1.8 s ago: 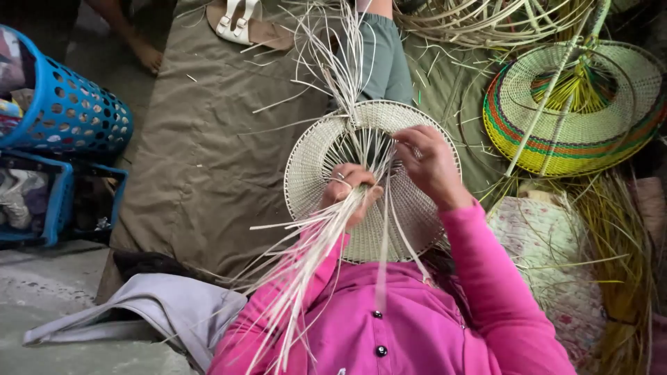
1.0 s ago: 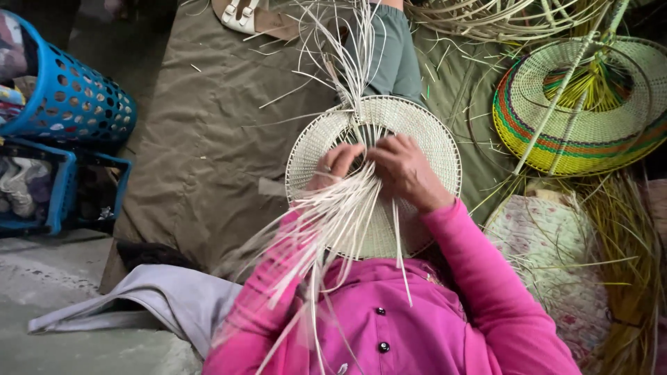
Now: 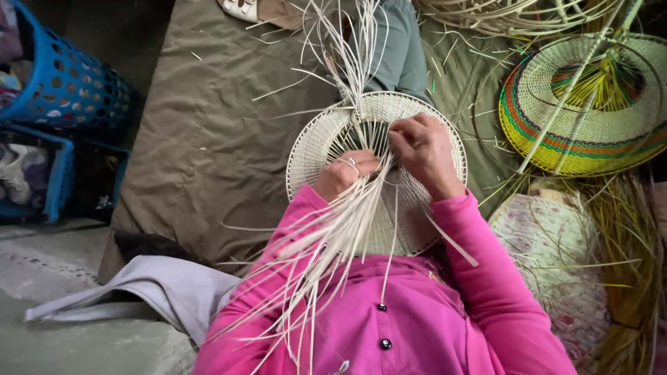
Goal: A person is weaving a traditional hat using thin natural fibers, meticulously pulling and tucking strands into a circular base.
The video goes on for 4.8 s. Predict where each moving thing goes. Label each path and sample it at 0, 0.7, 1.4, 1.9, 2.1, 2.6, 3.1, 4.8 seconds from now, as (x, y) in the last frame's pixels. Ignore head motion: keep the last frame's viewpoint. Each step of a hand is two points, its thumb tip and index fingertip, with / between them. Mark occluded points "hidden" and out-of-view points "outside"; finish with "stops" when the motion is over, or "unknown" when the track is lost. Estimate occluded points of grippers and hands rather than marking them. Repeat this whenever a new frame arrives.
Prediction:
cream woven hat with loose fiber strands: (375, 173) (376, 175) (375, 171) (376, 173) (375, 173) (375, 173) (376, 178) (335, 161)
left hand: (388, 180)/(388, 168) (344, 255)/(363, 236) (380, 168)/(391, 163) (370, 170)/(386, 180) (366, 171)/(383, 177) (371, 161)/(381, 155) (388, 159)/(377, 155) unknown
right hand: (387, 133)/(389, 132) (377, 160)/(367, 158) (408, 190)/(387, 175) (394, 144)/(389, 139) (398, 142)/(388, 137) (387, 183)/(370, 178) (362, 234)/(352, 235) (434, 171)/(424, 173)

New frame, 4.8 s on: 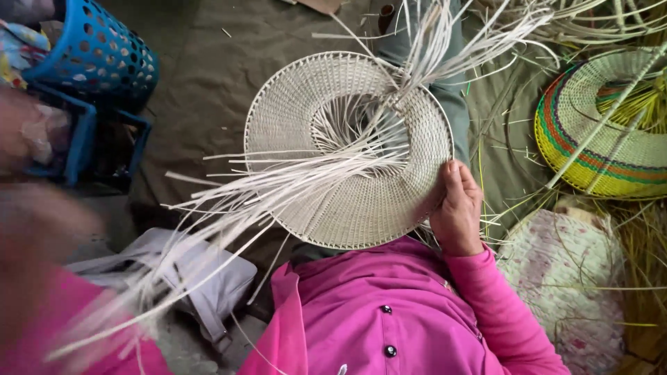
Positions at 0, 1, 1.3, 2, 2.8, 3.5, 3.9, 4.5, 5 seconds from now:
right hand: (450, 167)/(438, 168) (442, 180)/(432, 175) (440, 179)/(430, 176) (440, 174)/(430, 176) (435, 176)/(425, 176) (432, 177)/(424, 179) (433, 178)/(426, 182) stops

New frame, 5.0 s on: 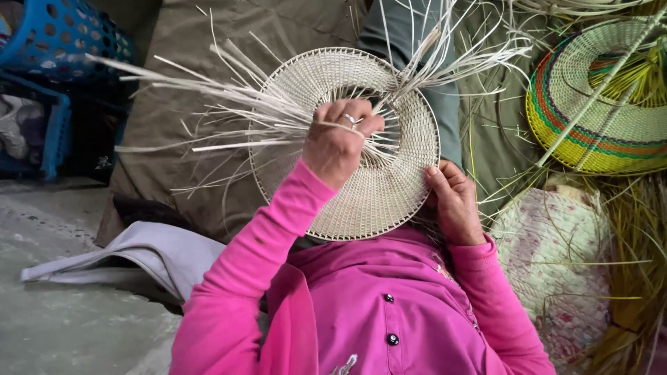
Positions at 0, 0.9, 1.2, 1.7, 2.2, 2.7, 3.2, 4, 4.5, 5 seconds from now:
cream woven hat with loose fiber strands: (344, 144) (348, 148) (346, 150) (341, 150) (344, 150) (358, 145) (361, 146) (337, 206) (256, 104) (206, 37)
left hand: (373, 127)/(380, 127) (381, 167)/(383, 168) (378, 169)/(382, 168) (332, 134)/(347, 126) (383, 159)/(390, 146) (421, 104)/(408, 47) (432, 69)/(399, 59) (368, 128)/(339, 94) outside (160, 11)/(152, 10)
right hand: (433, 170)/(426, 174) (435, 171)/(427, 173) (435, 173)/(427, 173) (434, 173)/(427, 173) (433, 175)/(426, 176) (443, 173)/(434, 171) (443, 175)/(438, 170) (386, 94)/(366, 54) (365, 136)/(331, 104) (300, 37)/(304, 49)

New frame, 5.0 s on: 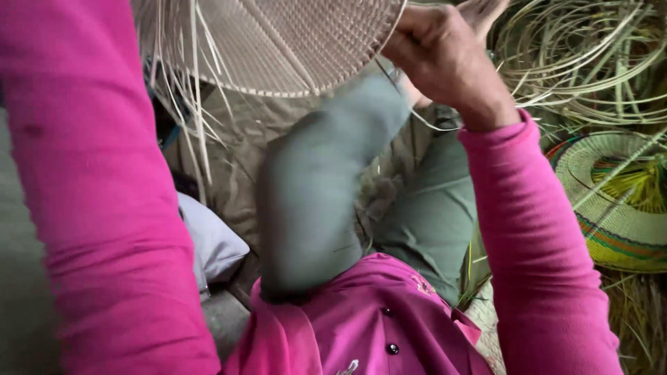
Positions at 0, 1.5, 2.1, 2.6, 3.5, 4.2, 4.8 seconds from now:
cream woven hat with loose fiber strands: (276, 26) (320, 116) (324, 122) (335, 132) (327, 131) stops
left hand: outside (294, 47)/(268, 43) (320, 115)/(322, 103) (332, 140)/(332, 141) (370, 163)/(354, 126) (367, 170)/(355, 128) (373, 150)/(362, 117)
right hand: (380, 44)/(380, 54) (414, 59)/(417, 71) (381, 122)/(382, 122) (393, 151)/(395, 152) (372, 146)/(399, 92) (364, 110)/(389, 60) (391, 159)/(401, 119)

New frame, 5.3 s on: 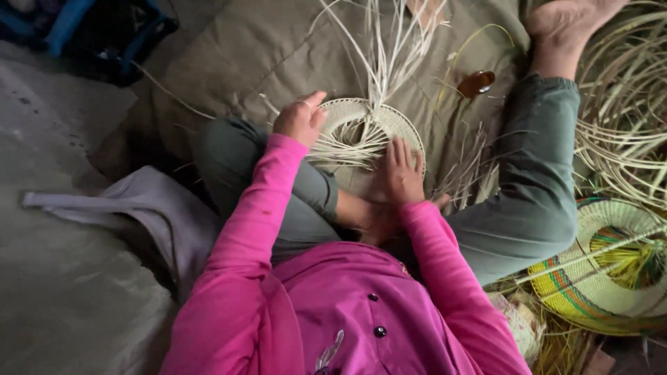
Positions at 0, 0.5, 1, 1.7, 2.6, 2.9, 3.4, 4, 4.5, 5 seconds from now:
left hand: (326, 114)/(329, 97) (377, 113)/(355, 89) (379, 70)/(373, 72) (366, 115)/(370, 119) (372, 117)/(370, 115) (373, 109)/(370, 110) (371, 120)/(373, 114) (351, 100)/(355, 104) (376, 108)/(371, 92) (387, 96)/(374, 101)
right hand: (394, 169)/(390, 144) (382, 154)/(378, 141) (389, 137)/(390, 127) (429, 25)/(429, 14) (382, 127)/(383, 127) (385, 133)/(383, 126) (387, 123)/(387, 114) (392, 88)/(384, 86) (369, 137)/(367, 118) (373, 125)/(373, 122)

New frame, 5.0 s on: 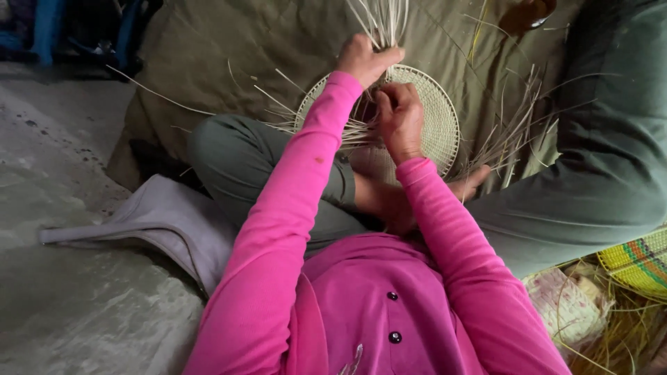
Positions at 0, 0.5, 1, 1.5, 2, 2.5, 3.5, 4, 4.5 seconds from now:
left hand: (396, 54)/(381, 64) (404, 54)/(401, 53) (408, 68)/(393, 48) (395, 63)/(384, 55) (394, 68)/(387, 61) (383, 69)/(384, 57) (319, 32)/(327, 22) (254, 17)/(245, 8) (369, 63)/(373, 55)
right hand: (380, 97)/(380, 93) (387, 88)/(388, 81) (406, 80)/(407, 80) (397, 90)/(389, 84) (384, 86)/(388, 83) (386, 85)/(386, 84) (459, 79)/(455, 82) (562, 97)/(553, 100) (544, 102)/(530, 103)

